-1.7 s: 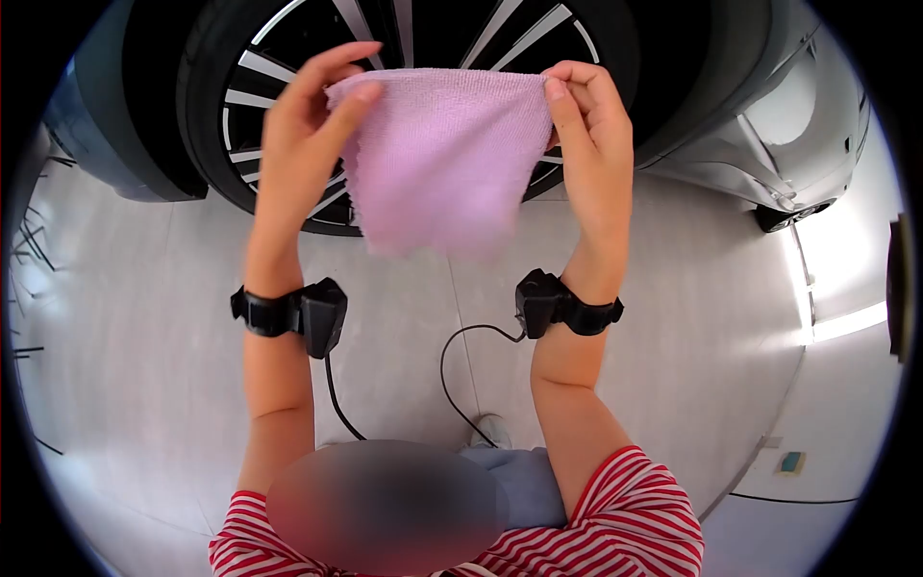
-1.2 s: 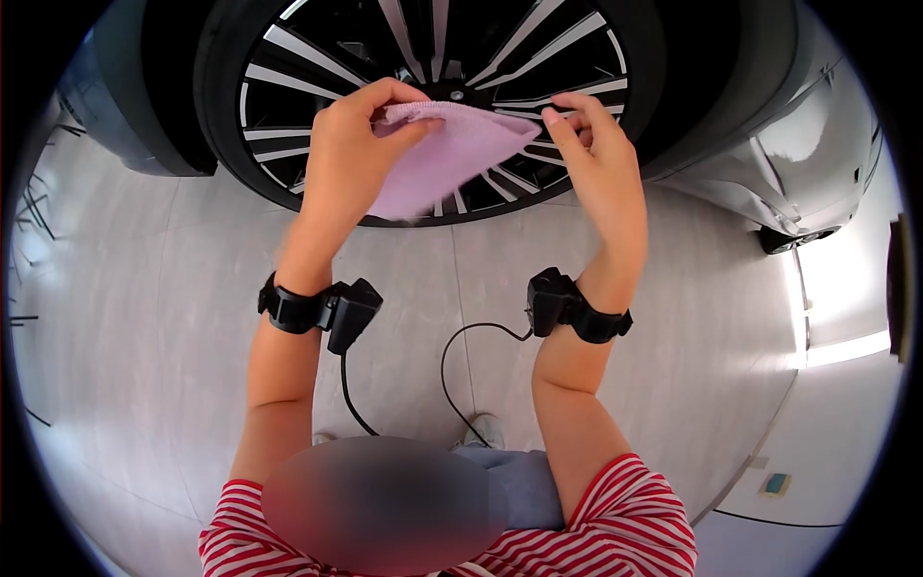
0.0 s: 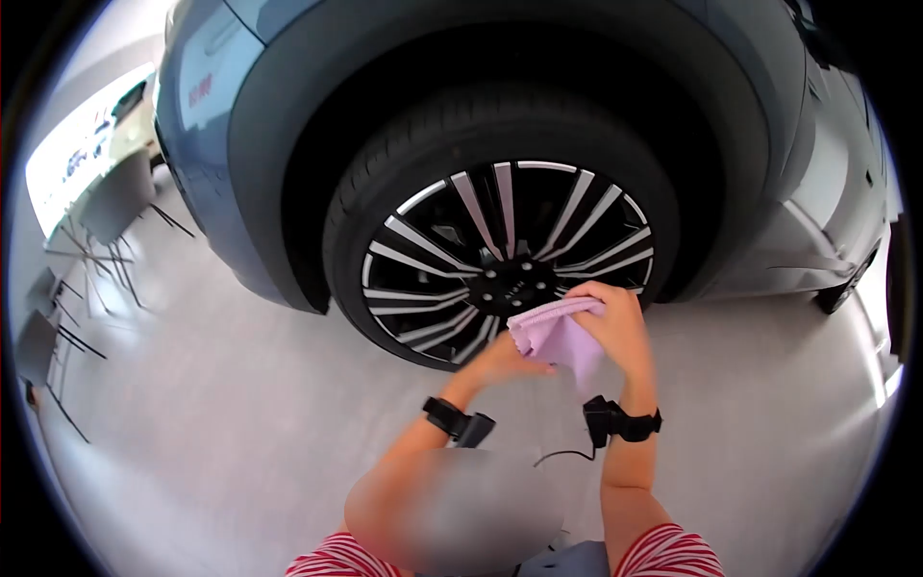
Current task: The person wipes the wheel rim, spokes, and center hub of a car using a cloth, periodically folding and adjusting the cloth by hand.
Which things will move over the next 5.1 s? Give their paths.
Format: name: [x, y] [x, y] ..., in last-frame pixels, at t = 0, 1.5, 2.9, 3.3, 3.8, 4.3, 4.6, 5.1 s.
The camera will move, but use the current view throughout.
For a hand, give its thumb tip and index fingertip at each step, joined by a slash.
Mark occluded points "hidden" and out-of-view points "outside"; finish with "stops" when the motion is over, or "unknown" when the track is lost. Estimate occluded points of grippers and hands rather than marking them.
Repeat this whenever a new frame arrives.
pink microfiber cloth: [562, 335] [567, 365] [542, 337] [544, 332] [566, 318] [568, 329] [555, 313] [561, 315]
left hand: [552, 370]/[559, 315] [558, 330]/[583, 311] [482, 335]/[511, 321] [484, 335]/[510, 319] [503, 337]/[531, 310] [540, 331]/[538, 304] [529, 315]/[531, 290] [540, 311]/[543, 294]
right hand: [576, 311]/[570, 294] [580, 336]/[564, 294] [580, 318]/[575, 289] [580, 312]/[579, 296] [604, 295]/[604, 287] [597, 309]/[600, 300] [584, 294]/[586, 286] [613, 282]/[611, 265]

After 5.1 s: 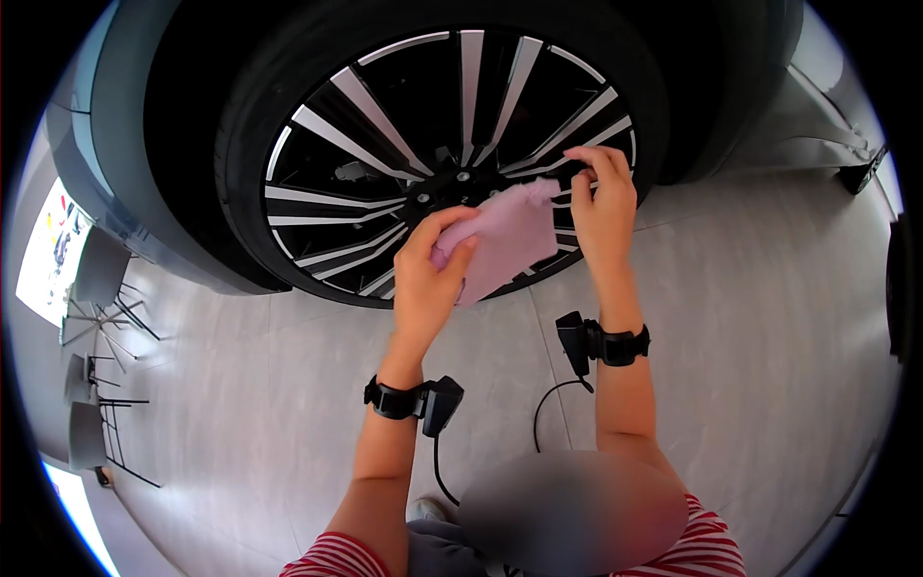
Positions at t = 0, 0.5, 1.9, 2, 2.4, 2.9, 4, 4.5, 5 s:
pink microfiber cloth: [505, 238] [499, 232] [459, 232] [456, 230] [421, 175] [458, 93] [486, 144] [333, 155] [387, 189]
left hand: [472, 239]/[472, 214] [464, 234]/[466, 213] [432, 222]/[430, 202] [429, 221]/[421, 198] [413, 167]/[412, 158] [425, 101]/[425, 85] [475, 200]/[479, 165] [354, 205]/[306, 169] [415, 236]/[385, 207]
right hand: [579, 173]/[569, 150] [538, 163]/[521, 132] [509, 176]/[510, 139] [503, 209]/[500, 159] [475, 168]/[477, 97] [497, 54]/[487, 64] [507, 138]/[491, 148] [358, 99]/[335, 97] [411, 192]/[395, 185]

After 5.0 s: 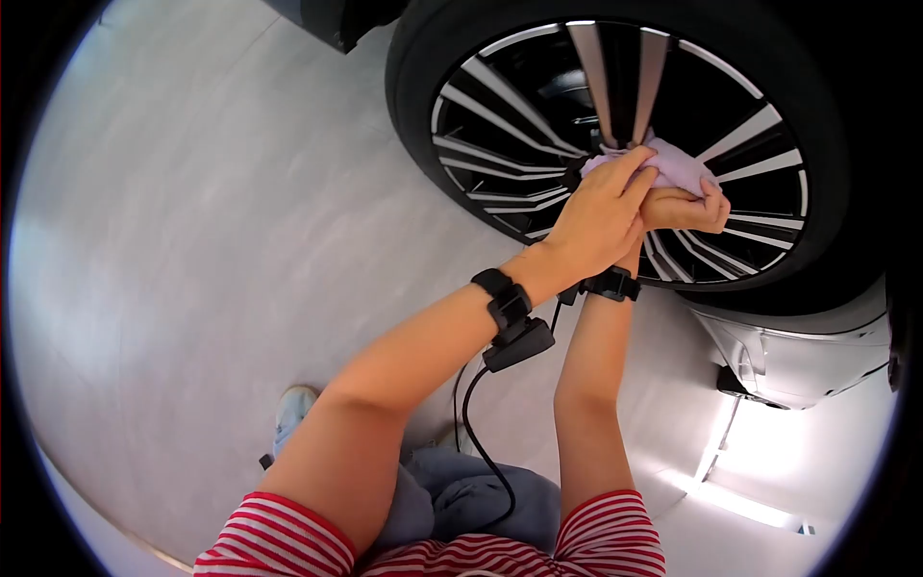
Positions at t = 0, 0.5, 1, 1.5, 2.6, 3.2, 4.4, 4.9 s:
pink microfiber cloth: [663, 163] [663, 141] [617, 136] [561, 179] [441, 117] [461, 171] [520, 206] [475, 219]
left hand: [637, 215]/[654, 174] [667, 165]/[674, 130] [595, 167]/[622, 142] [550, 197]/[575, 177] [423, 125]/[427, 94] [439, 167]/[448, 148] [505, 212]/[516, 203] [462, 220]/[474, 212]
right hand: [666, 185]/[672, 171] [685, 159]/[700, 151] [613, 130]/[647, 139] [587, 195]/[598, 186] [465, 116]/[465, 106] [495, 172]/[494, 162] [540, 211]/[545, 208] [495, 212]/[497, 209]

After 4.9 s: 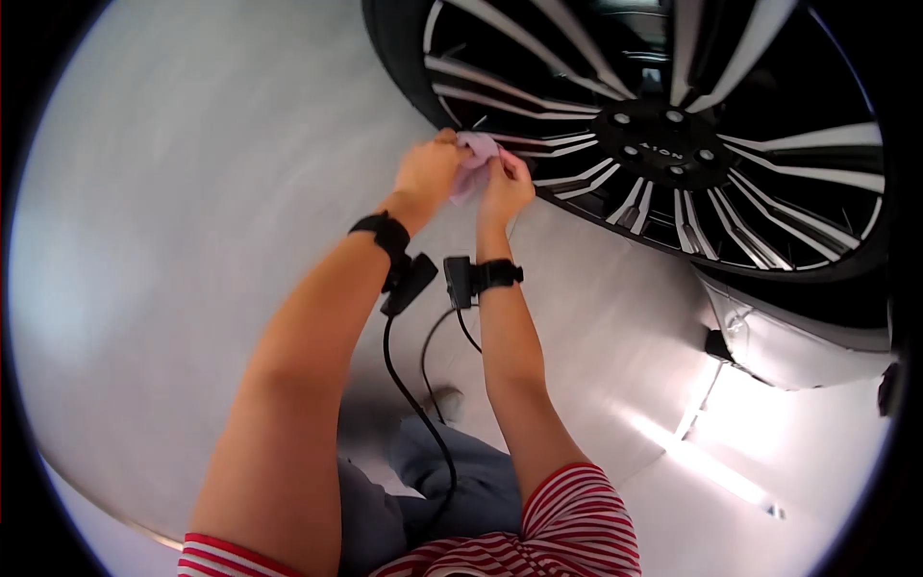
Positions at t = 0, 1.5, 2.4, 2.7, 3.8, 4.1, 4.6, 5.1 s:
pink microfiber cloth: [473, 163] [810, 289] [748, 245] [767, 299] [674, 255] [663, 249] [631, 219] [649, 258]
left hand: [456, 164]/[472, 154] [843, 256]/[893, 261] [729, 257]/[751, 272] [776, 300]/[790, 306] [663, 244]/[691, 253] [644, 222]/[681, 234] [605, 200]/[651, 195] [628, 262]/[660, 248]
right hand: [498, 155]/[501, 151] [825, 270]/[838, 292] [740, 256]/[733, 258] [773, 292]/[767, 293] [694, 256]/[691, 259] [690, 253]/[688, 256] [670, 215]/[671, 220] [669, 257]/[668, 259]

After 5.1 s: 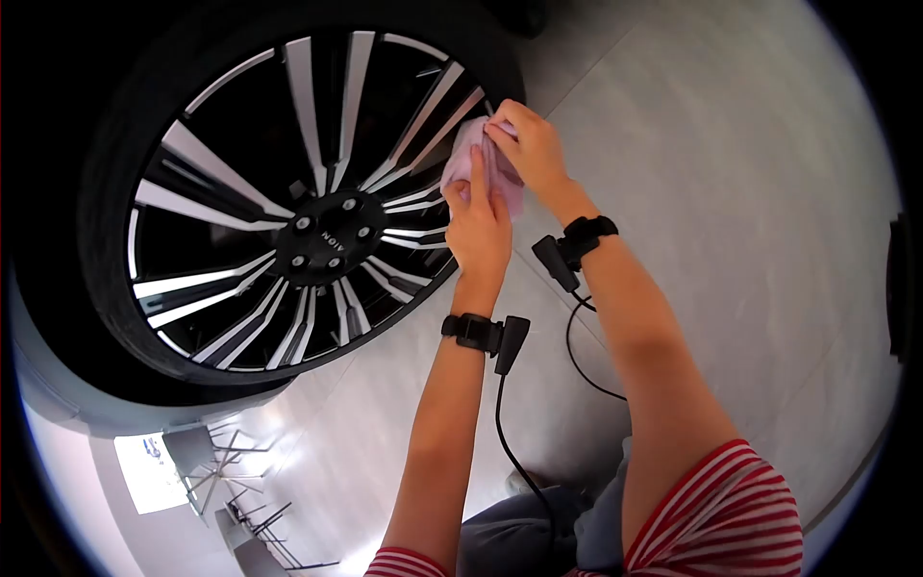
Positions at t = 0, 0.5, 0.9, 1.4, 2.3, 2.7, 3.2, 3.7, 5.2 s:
pink microfiber cloth: [486, 163] [470, 180] [351, 181] [431, 330] hidden hidden hidden hidden hidden
left hand: [494, 193]/[468, 152] [489, 222]/[467, 174] [356, 232]/[297, 204] [437, 328]/[397, 277] unknown
right hand: [487, 124]/[492, 122] [477, 147]/[487, 145] [363, 154]/[384, 141] [351, 304]/[353, 273] unknown

